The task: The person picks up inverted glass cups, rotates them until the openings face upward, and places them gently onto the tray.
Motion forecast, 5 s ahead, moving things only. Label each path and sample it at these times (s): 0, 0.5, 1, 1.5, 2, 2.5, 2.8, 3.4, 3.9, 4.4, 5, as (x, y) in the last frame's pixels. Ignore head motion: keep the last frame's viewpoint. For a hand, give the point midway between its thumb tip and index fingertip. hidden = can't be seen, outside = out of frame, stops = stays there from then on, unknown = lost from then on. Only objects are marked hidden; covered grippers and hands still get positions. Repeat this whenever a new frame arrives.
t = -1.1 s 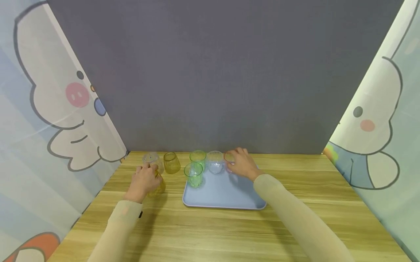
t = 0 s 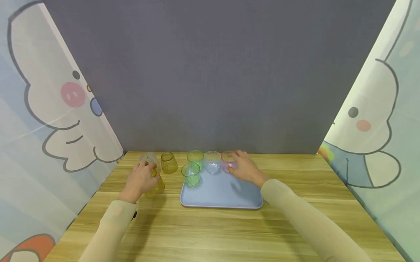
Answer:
yellow glass cup: (156, 182) (158, 179) (162, 174) (164, 171) (167, 168) (170, 166) (173, 165) (179, 165) (185, 167) (189, 171) (197, 174)
left hand: (154, 174) (156, 171) (157, 169) (158, 166) (160, 163) (162, 160) (164, 159) (167, 160) (171, 161) (176, 165) (184, 166)
right hand: (228, 163) (227, 167) (227, 169) (225, 171) (225, 170) (226, 169) (227, 169) (228, 168) (226, 168) (224, 169) (221, 171)

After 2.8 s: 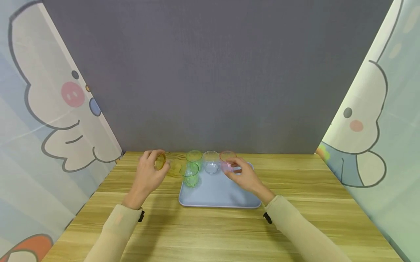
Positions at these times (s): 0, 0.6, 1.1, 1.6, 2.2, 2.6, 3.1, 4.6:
yellow glass cup: (172, 164) (178, 165) (184, 166) (188, 171) (196, 173) (202, 175) (208, 179) (212, 174)
left hand: (163, 159) (166, 159) (170, 161) (175, 165) (183, 166) (190, 168) (196, 172) (199, 166)

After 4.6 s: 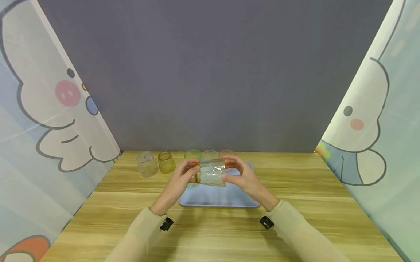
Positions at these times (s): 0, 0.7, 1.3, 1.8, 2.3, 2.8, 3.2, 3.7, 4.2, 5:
yellow glass cup: (211, 173) (216, 169) (219, 169) (223, 167) (227, 166) (233, 166) (236, 166) (240, 168) (242, 169) (243, 170)
left hand: (198, 166) (193, 160) (185, 154) (181, 150) (178, 149) (180, 148) (177, 148) (175, 150) (172, 154) (167, 158)
right hand: (222, 169) (227, 164) (228, 164) (230, 162) (232, 162) (235, 163) (238, 164) (241, 166) stops

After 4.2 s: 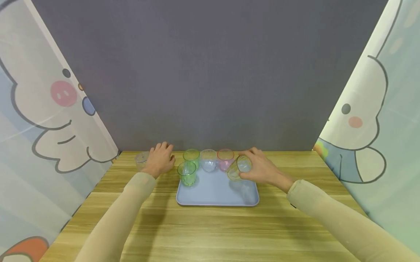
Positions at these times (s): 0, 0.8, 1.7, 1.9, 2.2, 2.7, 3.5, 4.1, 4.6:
yellow glass cup: (240, 168) (240, 169) (243, 165) (243, 165) (243, 164) (243, 161) stops
left hand: (170, 153) (165, 158) (166, 159) (166, 159) (166, 161) stops
right hand: (240, 167) (241, 167) (243, 163) (242, 163) (242, 162) (242, 159) (241, 157) stops

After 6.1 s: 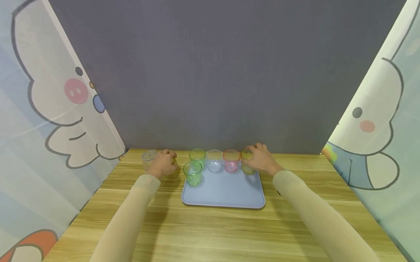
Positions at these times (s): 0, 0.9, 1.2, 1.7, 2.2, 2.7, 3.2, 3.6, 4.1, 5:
brown glass cup: (173, 162) (173, 162) (173, 161) (173, 158) (175, 156) (179, 156) (184, 154) (188, 154) (192, 155) (203, 159)
left hand: (172, 161) (172, 160) (172, 158) (170, 156) (171, 154) (175, 153) (178, 152) (182, 151) (185, 152) (192, 154)

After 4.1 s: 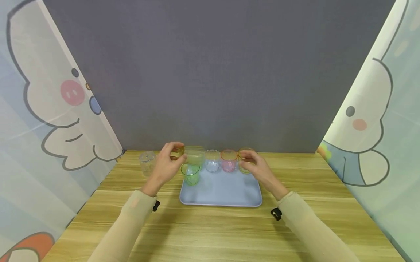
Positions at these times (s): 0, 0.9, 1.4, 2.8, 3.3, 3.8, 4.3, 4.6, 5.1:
brown glass cup: (190, 155) (201, 158) (207, 162) (217, 167) (220, 168) (222, 167) (225, 166) (227, 166) (228, 166)
left hand: (183, 151) (190, 154) (196, 158) (206, 163) (210, 163) (212, 163) (207, 161) (201, 158) (193, 152)
right hand: (240, 159) (236, 159) (233, 158) (229, 161) (229, 164) (231, 164) (233, 162) stops

